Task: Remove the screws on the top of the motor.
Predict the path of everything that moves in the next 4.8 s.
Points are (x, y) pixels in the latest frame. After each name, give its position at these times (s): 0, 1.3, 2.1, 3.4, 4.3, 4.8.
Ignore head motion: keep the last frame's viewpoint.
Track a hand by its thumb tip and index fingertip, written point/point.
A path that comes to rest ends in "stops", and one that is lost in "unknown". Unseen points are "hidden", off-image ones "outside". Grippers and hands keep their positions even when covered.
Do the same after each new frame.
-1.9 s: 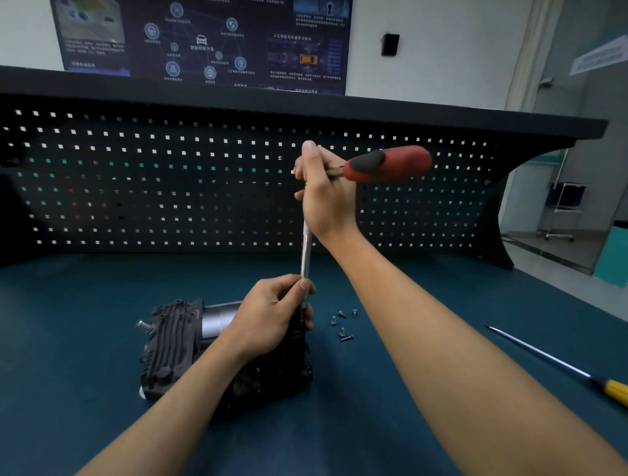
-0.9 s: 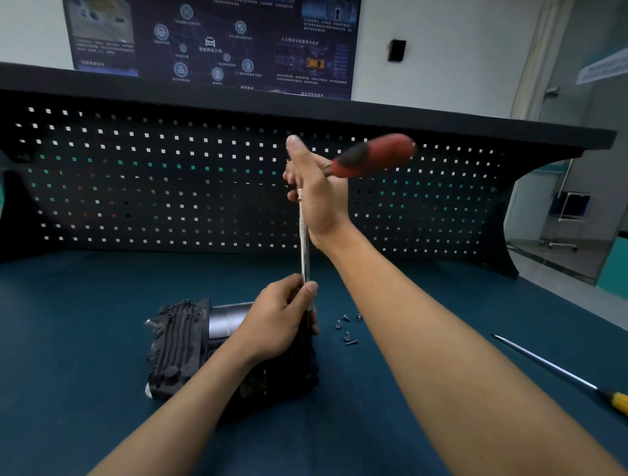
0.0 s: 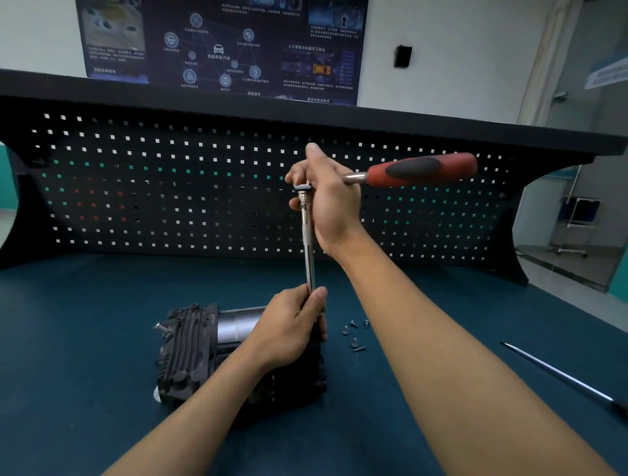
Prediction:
red-handled ratchet wrench with extension bar: (357, 178) (277, 191) (410, 192) (306, 178) (396, 185) (332, 186)
right hand: (307, 150)/(297, 189) (248, 173)/(280, 204) (364, 156)/(372, 191) (289, 158)/(301, 198) (359, 147)/(355, 186) (314, 153)/(310, 193)

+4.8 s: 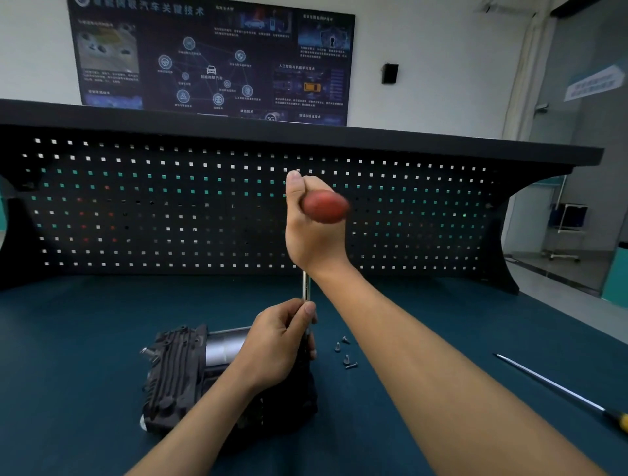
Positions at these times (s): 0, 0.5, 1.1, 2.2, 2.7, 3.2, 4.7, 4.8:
red-handled ratchet wrench with extension bar: (316, 205) (240, 203) (279, 190) (365, 200) (288, 193) (278, 195) (238, 206) (227, 210)
left hand: (310, 302)/(310, 327) (309, 301)/(309, 329) (303, 300)/(305, 324) (311, 304)/(314, 322) (311, 304)/(313, 323) (308, 302)/(311, 321) (303, 312)/(304, 341) (294, 318)/(299, 341)
right hand: (296, 174)/(294, 213) (266, 204)/(269, 203) (240, 189)/(251, 218) (325, 170)/(317, 202) (290, 191)/(296, 205) (267, 207)/(284, 212) (260, 220)/(261, 208) (259, 226)/(257, 208)

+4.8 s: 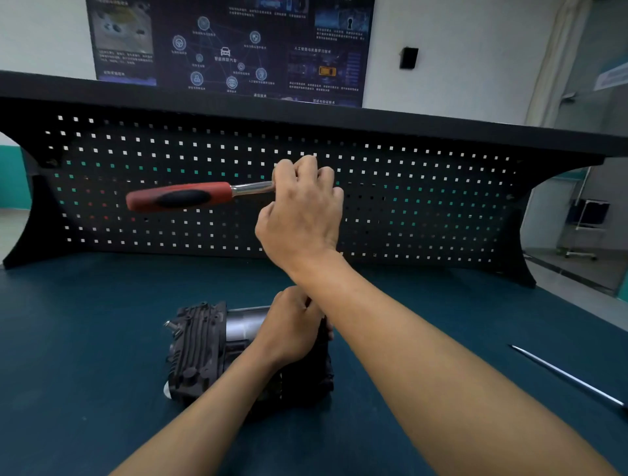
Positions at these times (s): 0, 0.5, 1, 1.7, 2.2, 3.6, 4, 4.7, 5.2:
red-handled ratchet wrench with extension bar: (251, 188) (266, 192) (371, 175) (373, 179) (285, 180) (413, 197) (372, 179) (292, 173) (374, 180)
left hand: (314, 299)/(320, 320) (322, 292)/(322, 320) (325, 281)/(334, 297) (331, 285)/(326, 306) (329, 285)/(325, 308) (330, 287)/(335, 303) (332, 287)/(333, 305) (331, 287)/(328, 312) (324, 283)/(331, 302)
right hand: (282, 206)/(281, 188) (242, 166)/(267, 204) (327, 141)/(331, 186) (331, 148)/(316, 182) (290, 182)/(297, 185) (374, 161)/(375, 195) (335, 175)/(347, 191) (315, 205)/(319, 178) (309, 168)/(338, 184)

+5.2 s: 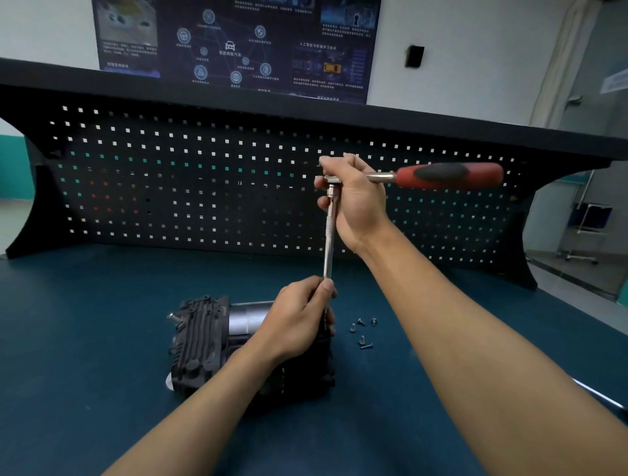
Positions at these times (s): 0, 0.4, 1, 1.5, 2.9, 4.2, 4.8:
red-handled ratchet wrench with extension bar: (381, 177) (410, 186) (341, 178) (281, 172) (398, 177) (362, 172) (413, 187)
right hand: (316, 163)/(345, 181) (351, 147)/(358, 176) (310, 185)/(323, 186) (301, 196)/(309, 174) (343, 146)/(346, 179) (299, 153)/(310, 178) (357, 156)/(373, 185)

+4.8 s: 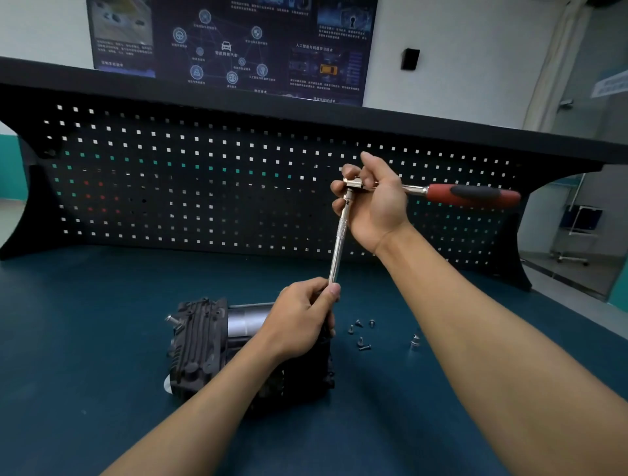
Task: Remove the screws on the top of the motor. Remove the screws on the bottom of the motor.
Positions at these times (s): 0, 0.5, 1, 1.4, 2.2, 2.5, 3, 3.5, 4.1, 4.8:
red-handled ratchet wrench with extension bar: (412, 189) (350, 178) (274, 178) (325, 181) (452, 223) (480, 276) (451, 329) (490, 343) (495, 348) (499, 355)
silver socket bit: hidden hidden hidden hidden (331, 293) (356, 338) outside (434, 470) (434, 465) (438, 469)
left hand: (336, 284)/(334, 304) (335, 282)/(328, 306) (330, 287)/(337, 306) (328, 278)/(336, 290) (330, 319)/(337, 288) (332, 318)/(335, 285) (335, 303)/(335, 286) (381, 330)/(381, 313) (377, 353)/(386, 337) (351, 332)/(317, 329)
right hand: (357, 158)/(373, 187) (320, 184)/(335, 187) (288, 197)/(299, 174) (269, 175)/(298, 190) (420, 186)/(419, 205) (442, 238)/(450, 254) (401, 301)/(413, 326) (445, 311)/(452, 335) (453, 312)/(456, 340) (462, 316)/(461, 346)

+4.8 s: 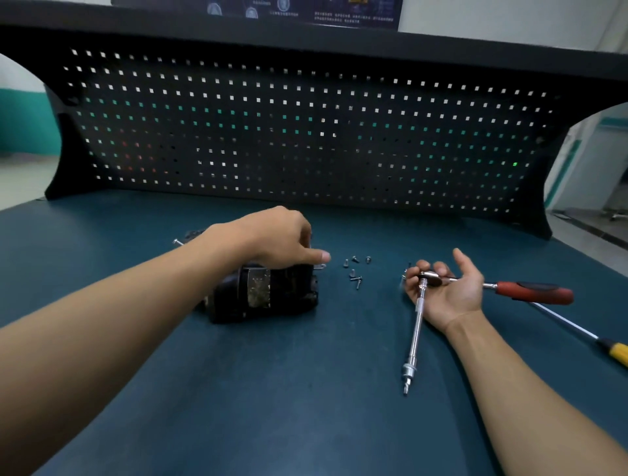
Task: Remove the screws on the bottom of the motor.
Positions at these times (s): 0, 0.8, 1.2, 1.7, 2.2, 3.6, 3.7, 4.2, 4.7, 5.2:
red-handled ratchet wrench with extension bar: (481, 285) (482, 286) (482, 283) (490, 289) (521, 306) (511, 304) (514, 304) (506, 301) (496, 296) (498, 295)
black plastic motor fitting: hidden (305, 229) (378, 260) (383, 274) (400, 288) stops
left hand: (331, 255)/(302, 253) (325, 218)/(307, 226) (394, 263)/(374, 255) (396, 258)/(386, 236) (433, 308)/(422, 333) (427, 302)/(424, 323) (430, 305)/(428, 329) (390, 232)/(381, 242) (385, 268)/(391, 262) (410, 282)/(401, 277)
right hand: (451, 249)/(445, 276) (451, 250)/(445, 277) (451, 249)/(446, 275) (460, 254)/(456, 276) (496, 264)/(488, 279) (483, 264)/(477, 277) (485, 263)/(479, 277) (481, 263)/(473, 279) (472, 257)/(464, 276) (473, 257)/(467, 276)

